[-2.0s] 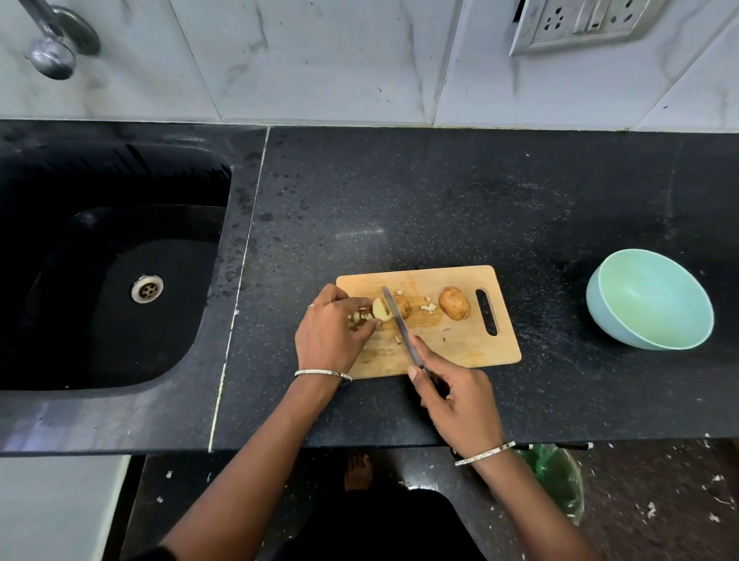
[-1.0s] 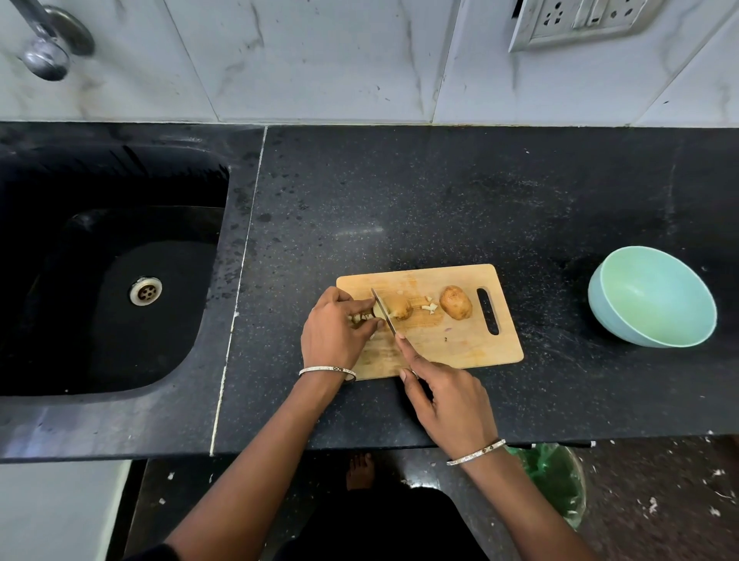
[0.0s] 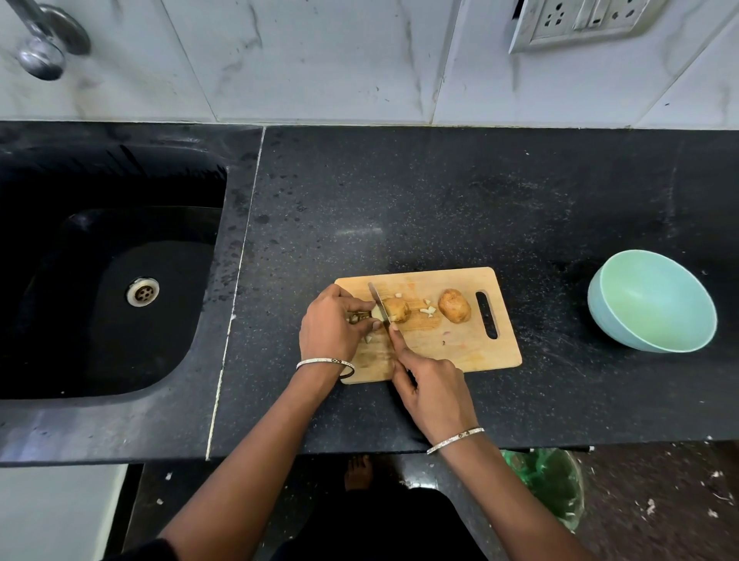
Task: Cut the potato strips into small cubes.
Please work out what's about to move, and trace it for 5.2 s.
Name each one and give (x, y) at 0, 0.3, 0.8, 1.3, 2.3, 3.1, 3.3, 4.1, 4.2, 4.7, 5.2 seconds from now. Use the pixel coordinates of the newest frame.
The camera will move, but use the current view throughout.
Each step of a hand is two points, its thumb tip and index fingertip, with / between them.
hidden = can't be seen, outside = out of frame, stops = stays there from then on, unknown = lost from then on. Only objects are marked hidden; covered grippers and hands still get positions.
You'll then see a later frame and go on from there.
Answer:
kitchen knife: (388, 322) (393, 339) (389, 330) (386, 330) (400, 324) (386, 328) (394, 332) (394, 345) (392, 345) (433, 331) (418, 337)
bunch of potato strips: (378, 312) (377, 312) (374, 313) (374, 314) (374, 319) (368, 319) (369, 321) (370, 327) (368, 328) hidden hidden
left hand: (380, 320)/(372, 299) (379, 319)/(371, 298) (377, 321)/(368, 302) (374, 319)/(369, 303) (379, 322)/(373, 308) (380, 333)/(359, 297) (379, 338)/(360, 295) (376, 333)/(382, 325) (371, 327)/(374, 322) (385, 309)/(380, 296) (398, 312)/(389, 296)
right hand: (392, 362)/(388, 320) (400, 387)/(392, 338) (398, 375)/(389, 328) (395, 377)/(387, 329) (408, 372)/(401, 325) (399, 370)/(389, 331) (406, 374)/(396, 331) (404, 374)/(388, 335) (409, 377)/(392, 340) (445, 369)/(440, 328) (426, 374)/(425, 334)

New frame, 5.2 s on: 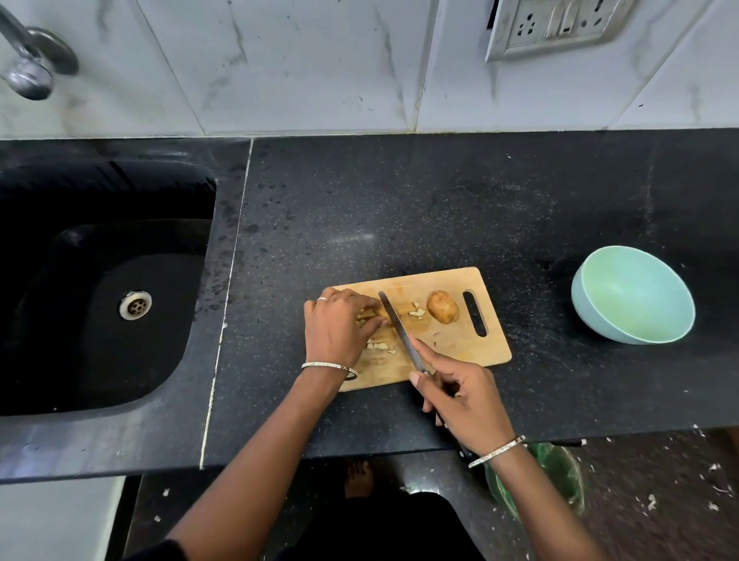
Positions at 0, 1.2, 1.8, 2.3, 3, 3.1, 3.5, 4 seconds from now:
kitchen knife: (405, 338) (397, 338) (400, 338) (402, 341) (401, 340) (400, 340) (397, 336) (390, 325)
left hand: (386, 315)/(377, 299) (378, 323)/(365, 308) (377, 322)/(365, 306) (378, 316)/(371, 298) (380, 318)/(369, 309) (381, 318)/(368, 308) (379, 317)/(372, 298) (380, 315)/(371, 301)
right hand: (415, 374)/(412, 334) (404, 382)/(397, 336) (407, 374)/(401, 335) (412, 375)/(406, 336) (406, 375)/(401, 337) (406, 374)/(401, 336) (403, 373)/(398, 335) (395, 360)/(389, 322)

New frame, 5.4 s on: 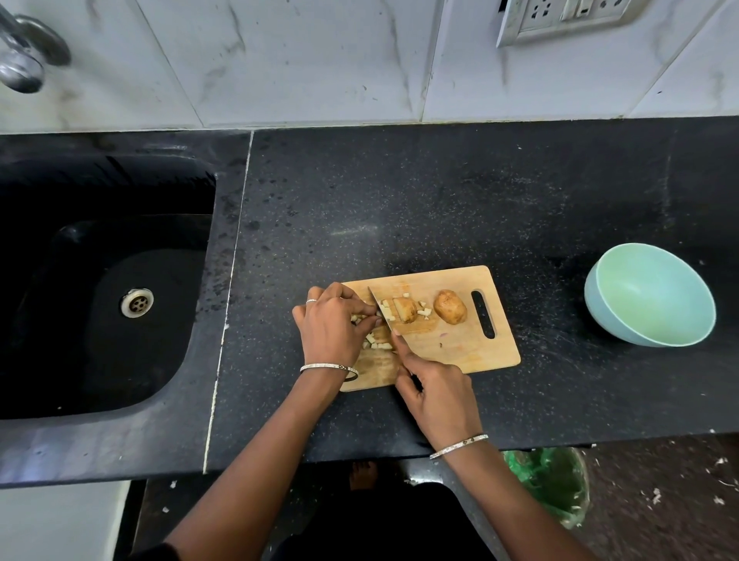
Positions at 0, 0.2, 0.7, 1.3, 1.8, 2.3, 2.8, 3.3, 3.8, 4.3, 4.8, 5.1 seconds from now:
kitchen knife: (389, 327) (389, 331) (410, 337) (385, 343) (398, 338) (437, 329) (428, 338) (429, 337) (408, 337) (404, 333) (404, 333) (414, 346)
bunch of potato strips: (382, 312) (382, 312) (382, 310) (365, 328) (362, 330) hidden hidden hidden hidden hidden hidden hidden
bunch of potato strips: (403, 309) (403, 309) (403, 309) (403, 309) (403, 309) (402, 307) (390, 309) (395, 310) (389, 312) stops
left hand: (378, 316)/(372, 306) (375, 314)/(371, 304) (371, 314)/(369, 305) (359, 311)/(359, 304) (344, 302)/(349, 293) (413, 316)/(404, 292) (409, 315)/(399, 300) (402, 320)/(391, 301) (394, 320)/(385, 296) (393, 317)/(386, 302) (395, 317)/(385, 305) (395, 318)/(386, 299)
right hand: (397, 369)/(390, 327) (395, 371)/(387, 328) (420, 376)/(414, 338) (397, 380)/(392, 340) (403, 374)/(400, 335) (442, 366)/(444, 330) (438, 375)/(437, 338) (440, 377)/(437, 338) (417, 375)/(410, 334) (408, 376)/(402, 331) (408, 372)/(405, 327) (420, 389)/(414, 344)

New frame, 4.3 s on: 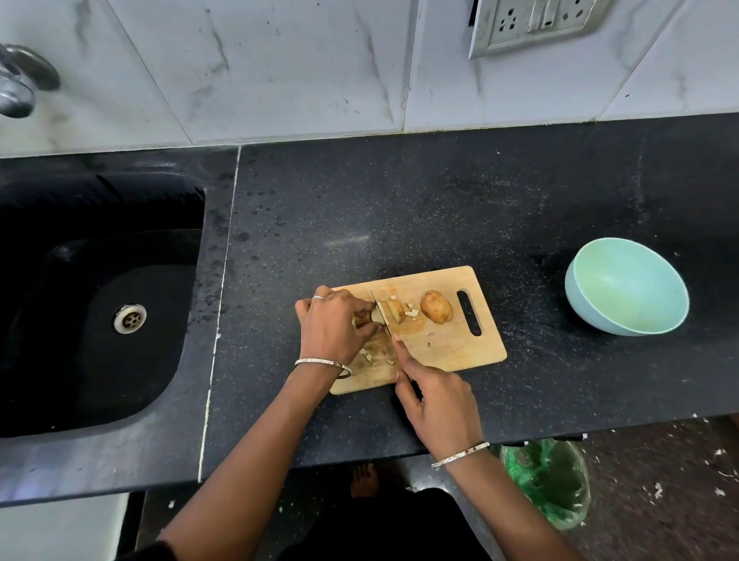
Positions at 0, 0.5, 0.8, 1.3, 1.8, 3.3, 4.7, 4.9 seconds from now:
kitchen knife: (391, 333) (391, 333) (401, 345) (388, 336) (385, 329) (386, 350) (412, 350) (434, 338)
bunch of potato strips: (378, 315) (376, 315) (377, 315) (374, 315) (373, 317) (362, 326) (351, 326) (350, 321)
left hand: (381, 319)/(373, 305) (383, 319)/(373, 308) (383, 320)/(374, 302) (375, 317)/(370, 306) (375, 316)/(370, 307) (366, 337)/(388, 321) (351, 315)/(355, 300) (371, 325)/(364, 312)
right hand: (397, 375)/(390, 331) (397, 371)/(392, 327) (409, 387)/(401, 343) (394, 378)/(386, 334) (389, 366)/(385, 324) (403, 384)/(386, 349) (437, 384)/(418, 354) (449, 375)/(440, 340)

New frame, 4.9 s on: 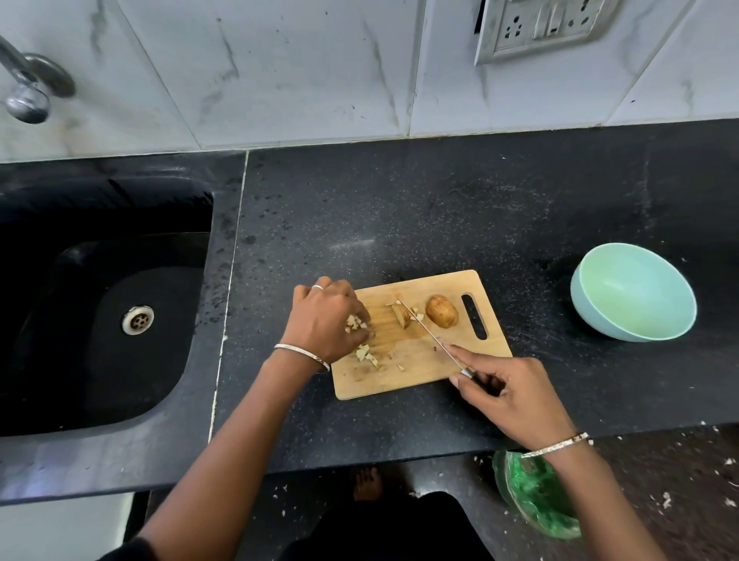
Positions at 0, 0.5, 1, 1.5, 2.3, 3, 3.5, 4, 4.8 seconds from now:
kitchen knife: (439, 342) (425, 344) (423, 343) (443, 331) (426, 340) (411, 340) (406, 338) (407, 345) (401, 340)
bunch of potato strips: (400, 315) (400, 315) (400, 315) (397, 313) (387, 317) stops
left hand: (376, 328)/(369, 315) (375, 331)/(360, 316) (369, 298)/(359, 309) (399, 311)/(392, 294) (406, 321)/(392, 305) (395, 324)/(384, 304) (392, 319)/(383, 307) (391, 320)/(383, 308) (384, 317)/(380, 311)
right hand: (454, 379)/(445, 345) (439, 379)/(431, 344) (438, 379)/(429, 344) (453, 365)/(449, 329) (438, 374)/(433, 343) (423, 374)/(415, 337) (414, 380)/(408, 337) (416, 375)/(409, 342) (410, 372)/(404, 339)

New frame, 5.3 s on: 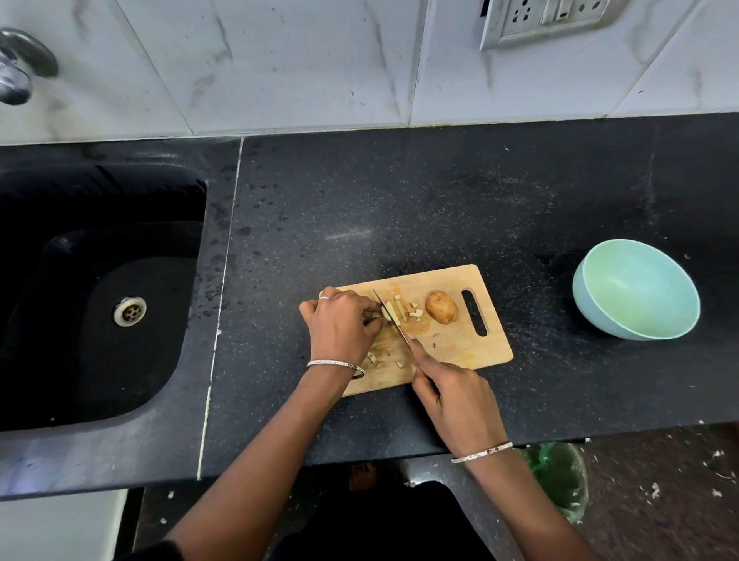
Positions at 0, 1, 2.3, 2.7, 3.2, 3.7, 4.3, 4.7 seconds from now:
kitchen knife: (401, 332) (398, 333) (410, 341) (410, 355) (411, 359) (417, 359) (408, 359) (434, 347)
left hand: (381, 312)/(379, 306) (383, 314)/(380, 306) (386, 329)/(381, 326) (388, 330)/(386, 327) (388, 328)/(384, 332) (361, 321)/(371, 316) (363, 318)/(366, 314) (387, 330)/(383, 312)
right hand: (412, 372)/(402, 331) (405, 364)/(399, 332) (424, 376)/(418, 344) (424, 391)/(418, 356) (424, 398)/(414, 363) (424, 384)/(414, 351) (431, 387)/(413, 353) (447, 380)/(440, 346)

